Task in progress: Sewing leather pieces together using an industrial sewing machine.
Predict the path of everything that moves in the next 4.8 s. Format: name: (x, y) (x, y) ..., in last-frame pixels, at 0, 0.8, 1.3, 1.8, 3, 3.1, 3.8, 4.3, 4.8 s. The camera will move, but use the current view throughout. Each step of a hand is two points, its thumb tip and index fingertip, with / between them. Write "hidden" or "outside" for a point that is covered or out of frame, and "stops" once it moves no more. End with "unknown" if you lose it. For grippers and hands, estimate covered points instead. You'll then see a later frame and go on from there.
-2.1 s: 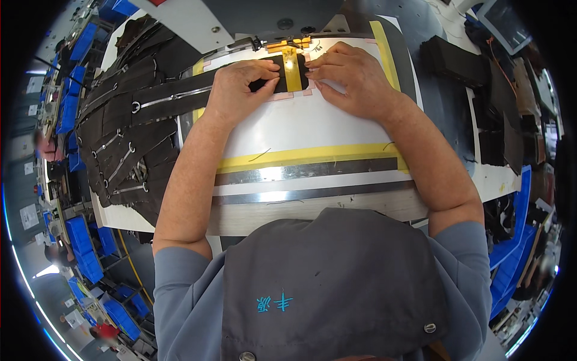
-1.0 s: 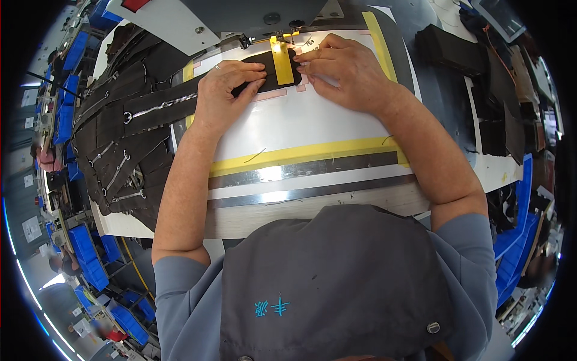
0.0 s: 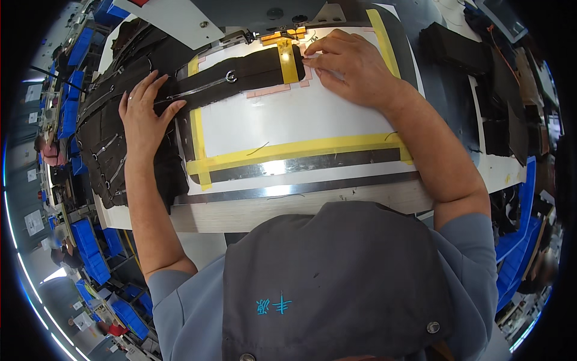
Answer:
dark leather zipper strip: (194, 91) (159, 115) (115, 96) (217, 137) (214, 104) (213, 104) (210, 99) (276, 112) (283, 104)
left hand: (178, 101)/(164, 77) (126, 151)/(113, 131) (78, 113)/(85, 94) (167, 130)/(176, 116) (312, 124)/(292, 108) (313, 127)/(293, 106) (318, 102)/(281, 62) (298, 46)/(292, 43) (299, 43)/(296, 47)
right hand: (321, 70)/(311, 64) (325, 61)/(322, 55) (271, 240)/(245, 227) (281, 80)/(261, 52) (314, 81)/(307, 52) (314, 82)/(307, 52) (313, 80)/(305, 52) stops

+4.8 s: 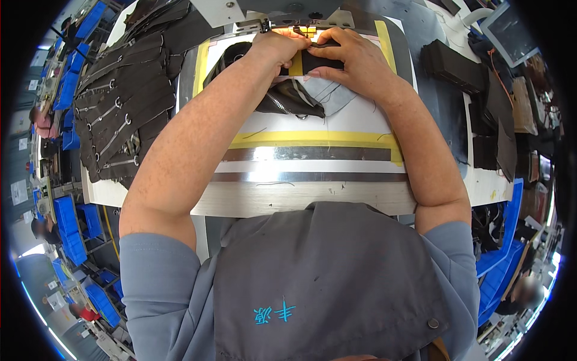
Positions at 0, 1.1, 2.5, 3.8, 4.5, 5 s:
dark leather zipper strip: (284, 97) (299, 104) (302, 104) (303, 75) (270, 60) (255, 85)
left hand: (309, 43)/(305, 46) (290, 80)/(295, 51) (287, 89)/(301, 69) (292, 75)/(296, 57) (245, 34)/(225, 33) (220, 63)/(212, 54)
right hand: (313, 77)/(313, 53) (313, 78)/(312, 52) (316, 78)/(316, 53) (316, 55)/(318, 34) (317, 47)/(317, 27) (304, 84)/(301, 56)

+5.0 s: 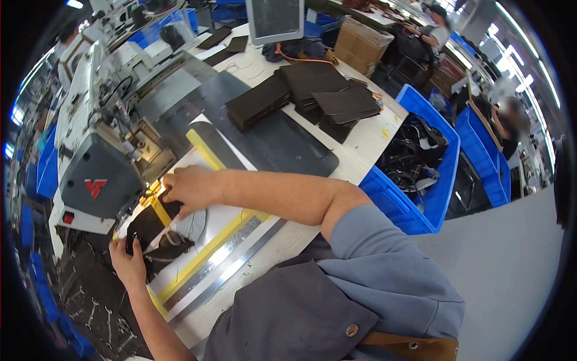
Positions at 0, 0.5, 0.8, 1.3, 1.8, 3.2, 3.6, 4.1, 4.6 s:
dark leather zipper strip: (160, 242) (171, 274) (172, 263) (432, 126) (428, 131) hidden hidden hidden hidden
dark leather zipper strip: hidden hidden hidden hidden hidden (110, 304) (133, 304) (132, 298) (120, 279)
left hand: (132, 242)/(124, 238) (153, 265)/(156, 265) (174, 304)/(170, 266) (219, 256)/(214, 237) (223, 232)/(219, 217) (111, 289)/(104, 284) (184, 243)/(176, 239) (177, 246)/(161, 237) (167, 225)/(161, 213)
right hand: (183, 219)/(168, 202) (210, 241)/(180, 220) (225, 233)/(196, 203) (478, 108)/(467, 96) (461, 133)/(461, 128) (225, 218)/(212, 225) (194, 238)/(183, 239) (182, 214)/(174, 212) (182, 209)/(173, 205)

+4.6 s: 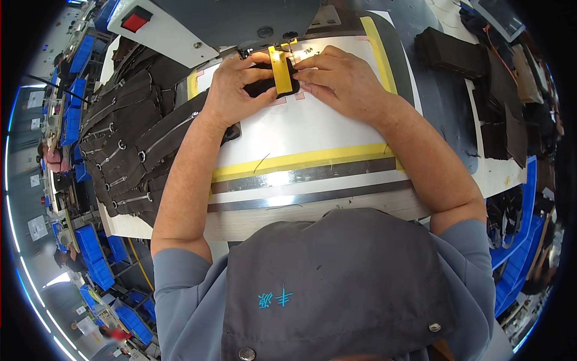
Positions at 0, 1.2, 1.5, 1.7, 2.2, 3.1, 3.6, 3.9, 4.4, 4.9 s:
dark leather zipper strip: (171, 129) (171, 117) (171, 118) (172, 119) (171, 121) (170, 125) (168, 122) (172, 123) (179, 117) (169, 124)
left hand: (273, 93)/(274, 76) (272, 90)/(275, 76) (272, 90)/(275, 77) (273, 93)/(277, 76) (259, 90)/(264, 80) (256, 86)/(259, 80) (259, 93)/(259, 75) (255, 94)/(252, 80) (295, 56)/(280, 56) (270, 71)/(265, 70)
right hand: (308, 87)/(300, 77) (306, 87)/(301, 74) (302, 89)/(297, 73) (304, 86)/(298, 75) (306, 85)/(302, 76) (308, 84)/(305, 77) (313, 95)/(307, 89) (325, 82)/(327, 76) (429, 49)/(443, 47) (434, 47)/(451, 55)

